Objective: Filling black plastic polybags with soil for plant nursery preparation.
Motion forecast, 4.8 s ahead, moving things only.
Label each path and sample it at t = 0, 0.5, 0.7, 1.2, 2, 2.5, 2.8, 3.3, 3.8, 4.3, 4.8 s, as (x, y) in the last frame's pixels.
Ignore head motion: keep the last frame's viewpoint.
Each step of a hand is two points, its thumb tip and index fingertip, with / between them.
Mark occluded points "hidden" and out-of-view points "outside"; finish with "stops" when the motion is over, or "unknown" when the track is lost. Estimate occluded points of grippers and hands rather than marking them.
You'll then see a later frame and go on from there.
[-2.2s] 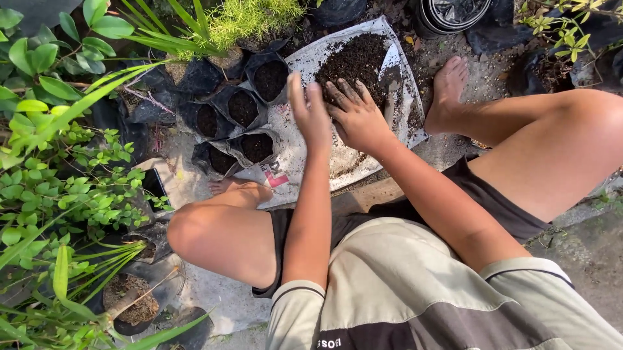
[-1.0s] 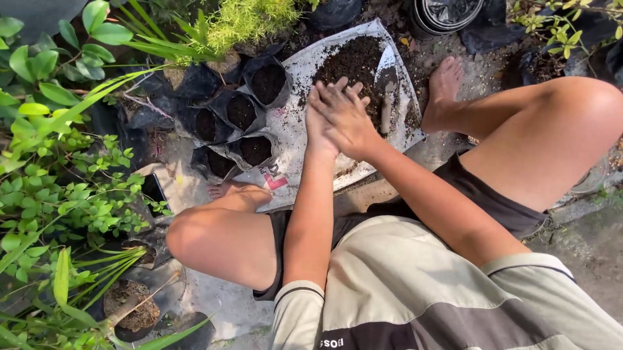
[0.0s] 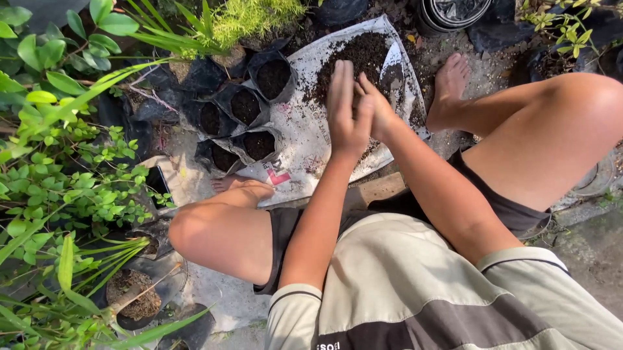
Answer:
dusty black plastic polybag: (457, 8) (457, 8) (457, 8) (457, 8) (457, 8) (457, 8) (457, 8) (455, 25) (452, 29) (456, 27) (465, 37)
left hand: (356, 95)/(344, 66) (326, 87)/(358, 83) (357, 104)/(351, 74) (331, 82)/(341, 72) (359, 55)/(359, 49) (381, 55)/(378, 61) (448, 0)/(442, 10) (465, 2)/(456, 7) (465, 8)/(458, 9) (462, 16)/(456, 12) (462, 21)/(453, 19)
right hand: (359, 73)/(344, 83) (359, 93)/(349, 106) (348, 87)/(339, 90) (362, 99)/(364, 86) (367, 79)/(363, 78) (414, 37)/(405, 38) (460, 18)/(463, 16) (483, 5)/outside (488, 4)/(493, 1) outside (531, 10)/(526, 12)

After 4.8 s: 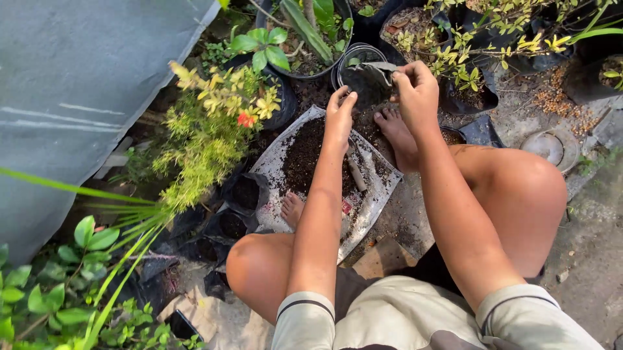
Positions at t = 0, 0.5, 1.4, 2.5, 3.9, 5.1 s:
dusty black plastic polybag: (368, 84) (337, 154) (308, 187) (316, 171) (321, 175) (339, 196)
left hand: (352, 95)/(346, 88) (306, 183)/(305, 175) (274, 210)/(275, 207) (298, 206)/(289, 197) (298, 214)/(300, 217) (303, 204)/(305, 200)
right hand: (398, 75)/(396, 76) (369, 155)/(369, 155) (329, 212)/(330, 205) (336, 191)/(340, 180) (352, 195)/(349, 183) (342, 193)/(344, 200)

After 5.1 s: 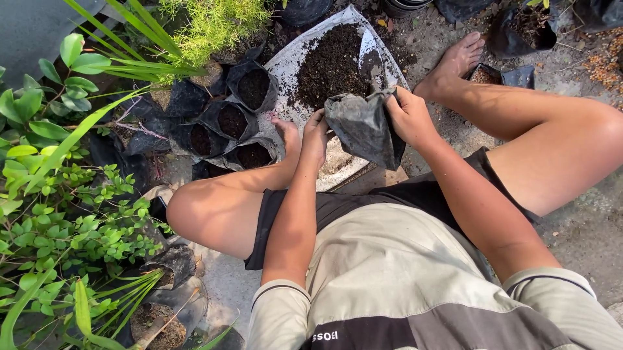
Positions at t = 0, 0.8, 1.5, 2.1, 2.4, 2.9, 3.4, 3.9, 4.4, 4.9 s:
dusty black plastic polybag: (364, 126) (354, 101) (346, 90) (347, 109) (348, 106) (359, 110) (359, 98) (365, 93) (358, 115) (357, 98)
left hand: (331, 112)/(334, 109) (328, 109)/(332, 111) (318, 107)/(312, 102) (327, 109)/(325, 112) (330, 108)/(328, 111) (335, 111)/(336, 118) (328, 113)/(328, 115) (354, 116)/(353, 111) (345, 114)/(345, 106) (345, 113)/(345, 105)
right hand: (387, 94)/(384, 106) (384, 97)/(383, 87) (378, 99)/(376, 97) (373, 112)/(377, 103) (380, 112)/(382, 107) (373, 106)/(381, 110) (386, 85)/(390, 93) (386, 101)/(379, 104) (369, 127)/(378, 128) (369, 128)/(364, 107)

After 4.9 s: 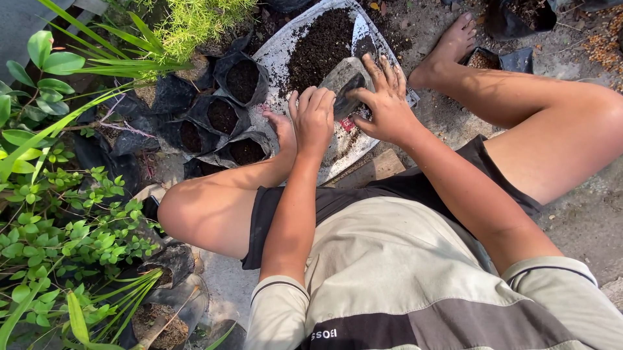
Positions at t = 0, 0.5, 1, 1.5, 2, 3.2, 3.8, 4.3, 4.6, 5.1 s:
dusty black plastic polybag: (345, 86) (341, 85) (349, 109) (349, 102) (349, 84) (341, 64) (333, 82) (329, 85) (326, 78) (345, 67)
left hand: (332, 103)/(332, 94) (334, 103)/(333, 95) (337, 93)/(331, 88) (345, 92)/(343, 103) (337, 112)/(333, 118) (333, 99)/(327, 107) (334, 96)/(329, 103) (305, 81)/(302, 90) (273, 69)/(269, 72) (290, 84)/(289, 95)
right hand: (359, 116)/(352, 95) (356, 113)/(359, 106) (364, 90)/(363, 90) (355, 109)/(359, 107) (359, 128)/(357, 115) (353, 101)/(357, 93) (353, 113)/(353, 105) (356, 104)/(351, 73) (361, 88)/(372, 58) (390, 54)/(390, 63)

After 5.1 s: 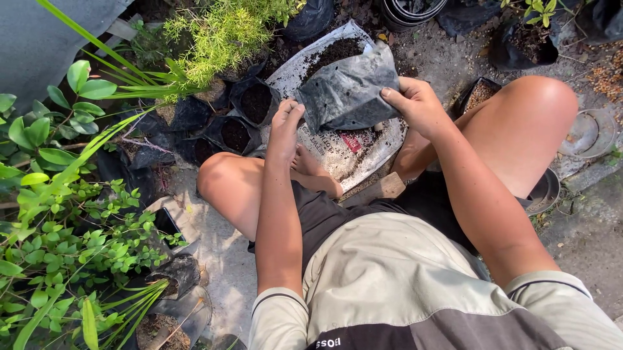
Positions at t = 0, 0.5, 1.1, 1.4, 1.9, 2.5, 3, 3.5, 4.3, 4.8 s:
dusty black plastic polybag: (349, 91) (359, 105) (344, 118) (348, 129) (350, 135) (341, 114) (343, 128) (342, 131) (343, 119) (343, 130)
left hand: (298, 106)/(297, 115) (354, 129)/(345, 113) (323, 120)/(327, 107) (332, 125)/(325, 103) (333, 114)/(331, 97) (328, 112)/(314, 96) (312, 115)/(316, 109) (328, 108)/(326, 105) (318, 112)/(316, 105) (322, 113)/(324, 101)
right hand: (388, 81)/(388, 89) (367, 96)/(369, 105) (354, 123)/(355, 94) (358, 107)/(358, 108) (367, 98)/(372, 86) (363, 108)/(357, 88) (372, 114)/(354, 99) (352, 120)/(350, 104) (353, 104)/(359, 105) (348, 120)/(349, 113)

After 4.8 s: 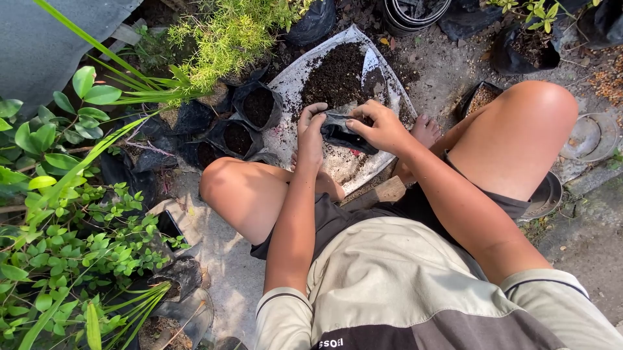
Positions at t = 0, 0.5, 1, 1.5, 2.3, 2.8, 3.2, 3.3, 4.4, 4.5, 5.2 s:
dusty black plastic polybag: (346, 133) (352, 117) (343, 122) (343, 130) (341, 100) (333, 110) (342, 151) (343, 155) (344, 149) (343, 148) (345, 154)
left hand: (325, 116)/(326, 104) (324, 108)/(314, 99) (320, 109)/(324, 105) (313, 107)/(313, 118) (333, 112)/(331, 104) (317, 123)/(319, 125) (317, 144)/(316, 144) (318, 144)/(322, 140) (328, 126)/(326, 136) (327, 128)/(327, 135) (324, 133)/(322, 138)
right hand: (350, 123)/(352, 116) (374, 100)/(371, 101) (364, 101)/(359, 105) (365, 112)/(369, 121) (348, 130)/(347, 133) (378, 103)/(374, 93) (367, 124)/(355, 103) (364, 128)/(356, 117) (366, 118)/(371, 121) (366, 120)/(368, 119) (371, 110)/(370, 106)

